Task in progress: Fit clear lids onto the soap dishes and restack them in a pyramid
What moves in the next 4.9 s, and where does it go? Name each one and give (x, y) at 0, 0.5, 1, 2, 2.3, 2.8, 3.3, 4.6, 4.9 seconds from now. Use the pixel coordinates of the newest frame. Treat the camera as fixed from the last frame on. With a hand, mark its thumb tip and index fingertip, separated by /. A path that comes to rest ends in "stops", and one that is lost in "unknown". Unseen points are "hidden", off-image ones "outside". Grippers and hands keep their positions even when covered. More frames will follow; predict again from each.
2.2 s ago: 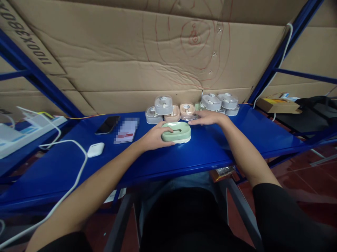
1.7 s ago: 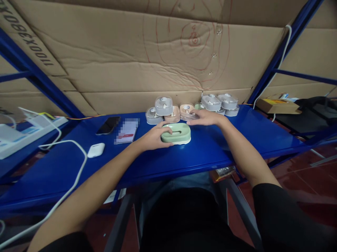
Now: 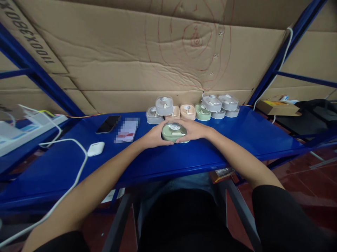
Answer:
green soap dish: (174, 133) (175, 133) (174, 133) (214, 86) (226, 93) (221, 94) stops
clear lid: (174, 130) (175, 130) (174, 128) (215, 82) (227, 90) (222, 91) stops
peach soap dish: (188, 113) (188, 113) (188, 113) (188, 113) (188, 113) (188, 113) (188, 113) (190, 124) (188, 127)
clear lid: (188, 109) (188, 109) (188, 109) (188, 109) (188, 109) (188, 109) (188, 109) (188, 119) (187, 123)
left hand: (174, 144)/(173, 121) (174, 143)/(176, 123) (173, 139)/(170, 122) (171, 135)/(170, 122) stops
right hand: (176, 144)/(167, 122) (181, 145)/(168, 122) (180, 143)/(168, 121) (210, 93)/(221, 79) (220, 95)/(236, 88) (218, 95)/(234, 87) (218, 96)/(235, 87) (179, 117)/(189, 112) (181, 127)/(185, 119)

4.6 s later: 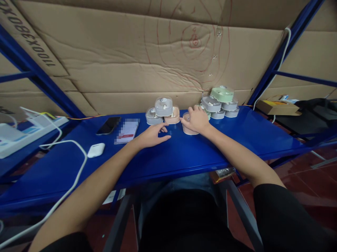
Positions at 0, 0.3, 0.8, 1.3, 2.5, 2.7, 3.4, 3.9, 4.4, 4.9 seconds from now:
peach soap dish: (189, 125) (188, 128) (179, 137) (179, 139) (171, 126) (169, 127) (174, 128) (177, 133) (179, 135) (179, 135)
clear lid: (188, 120) (186, 124) (177, 134) (179, 126) (191, 118) (190, 122) (191, 121) (192, 118) (191, 114) (190, 115)
cream soap dish base: (190, 133) (190, 137) (186, 147) (180, 142) stops
left hand: (170, 136)/(170, 128) (170, 136)/(170, 127) (173, 147)/(175, 123) (176, 149)/(176, 120) (169, 131)/(167, 130) (169, 131)/(166, 130) (171, 132)/(170, 131) (175, 138)/(175, 135) (177, 148)/(178, 136) (175, 146)/(180, 135)
right hand: (179, 118)/(188, 113) (181, 128)/(185, 119) (175, 147)/(167, 125) (177, 138)/(170, 118) (187, 126)/(189, 113) (187, 131)/(187, 117) (188, 130)/(189, 117) (189, 127)/(192, 115) (186, 122)/(191, 111) (186, 123)/(189, 112)

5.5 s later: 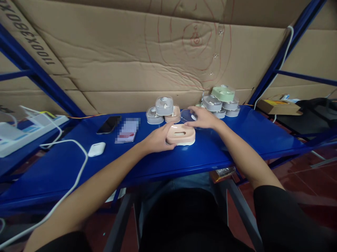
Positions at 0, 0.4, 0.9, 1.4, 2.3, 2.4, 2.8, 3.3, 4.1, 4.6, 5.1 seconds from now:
peach soap dish: (181, 134) (179, 134) (178, 134) (178, 135) (180, 137) (180, 137) (179, 135) (184, 129) (190, 122) (188, 113) (187, 112)
clear lid: (189, 115) (182, 125) (178, 131) (179, 133) (179, 134) (179, 134) (178, 132) (184, 126) (191, 119) (188, 109) (188, 109)
cream soap dish base: (183, 143) (183, 143) (183, 143) (187, 146) (187, 147) (188, 147) (187, 145) (189, 139) (192, 131) hidden hidden
left hand: (175, 145)/(177, 122) (174, 145)/(175, 118) (177, 146)/(175, 118) (180, 148)/(176, 119) (179, 149)/(177, 120) (179, 149)/(177, 120) (179, 146)/(176, 121) (174, 137)/(174, 124) (174, 137)/(173, 127) stops
right hand: (185, 125)/(186, 110) (181, 135)/(175, 119) (176, 142)/(168, 124) (178, 144)/(171, 129) (176, 146)/(169, 129) (176, 146)/(169, 128) (176, 146)/(176, 126) unknown

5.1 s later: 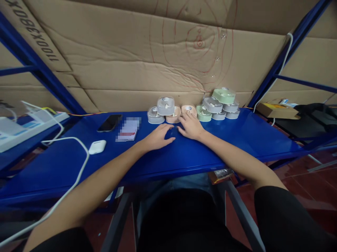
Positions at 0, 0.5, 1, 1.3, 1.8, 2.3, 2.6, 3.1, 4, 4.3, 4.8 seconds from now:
gray soap dish: (166, 107) (164, 105) (175, 119) (177, 135) (178, 135) (178, 136) (179, 136) (179, 135) (172, 121) (177, 128) (180, 136)
clear lid: (166, 102) (164, 100) (176, 115) (177, 131) (178, 131) (193, 110) stops
cream soap dish base: hidden hidden (173, 127) (177, 144) (180, 145) stops
left hand: (174, 138)/(174, 129) (174, 140)/(176, 134) (166, 126)/(166, 120) (171, 129)/(170, 118) (179, 146)/(178, 120) (177, 144)/(178, 129) (177, 148)/(180, 138) (177, 144)/(181, 137) (171, 128)/(169, 126) (175, 136)/(172, 134) (178, 147)/(178, 134)
right hand: (178, 127)/(178, 120) (154, 109)/(166, 99) (180, 127)/(178, 110) (187, 144)/(175, 126) (180, 146)/(170, 124) (192, 120)/(193, 106) stops

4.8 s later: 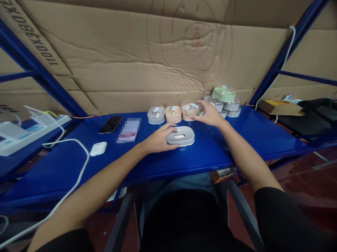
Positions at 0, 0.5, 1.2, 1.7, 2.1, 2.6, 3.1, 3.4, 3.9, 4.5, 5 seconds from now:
gray soap dish: (180, 136) (178, 135) (176, 133) (177, 126) (197, 102) (193, 106) (196, 104) stops
clear lid: (192, 108) (180, 126) (176, 130) (177, 121) (197, 99) (193, 102) (196, 101) stops
cream soap dish base: (182, 145) (182, 145) (178, 143) (177, 134) hidden hidden hidden hidden hidden hidden hidden
peach soap dish: (173, 115) (173, 115) (173, 115) (173, 115) (173, 115) (173, 115) (173, 115) (173, 115) (173, 115) (175, 127) (173, 133)
clear lid: (173, 111) (173, 111) (173, 111) (173, 111) (173, 111) (173, 111) (173, 111) (173, 111) (173, 111) (176, 122) (173, 130)
cream soap dish base: hidden hidden hidden hidden hidden hidden hidden hidden hidden (178, 136) (178, 144)
right hand: (190, 118)/(193, 103) (182, 139)/(176, 120) (178, 144)/(171, 123) (181, 136)/(174, 116) (192, 107)/(202, 95) (189, 110)/(197, 101) (191, 108)/(198, 99) (192, 106)/(199, 101) (178, 119)/(179, 106) (173, 122)/(176, 117) (174, 140)/(172, 126)

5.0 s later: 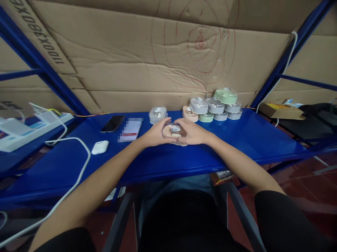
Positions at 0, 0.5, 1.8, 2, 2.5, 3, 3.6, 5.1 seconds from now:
peach soap dish: (175, 134) (176, 136) (168, 123) (169, 122) (181, 135) (180, 136) (179, 133) (178, 131)
clear lid: (174, 130) (182, 122) (190, 117) (191, 117) (193, 108) (190, 111) (179, 129) (178, 126)
left hand: (174, 140)/(172, 119) (175, 145)/(173, 120) (168, 124)/(165, 125) (169, 124)/(166, 125) (179, 142)/(180, 136) (176, 147)/(179, 127) (176, 144)/(172, 116) (174, 141)/(170, 115)
right hand: (175, 140)/(173, 127) (184, 132)/(181, 117) (188, 122)/(192, 122) (188, 121)/(192, 121) (191, 113)/(193, 108) (188, 119)/(189, 109) (182, 140)/(176, 122) (182, 142)/(175, 119)

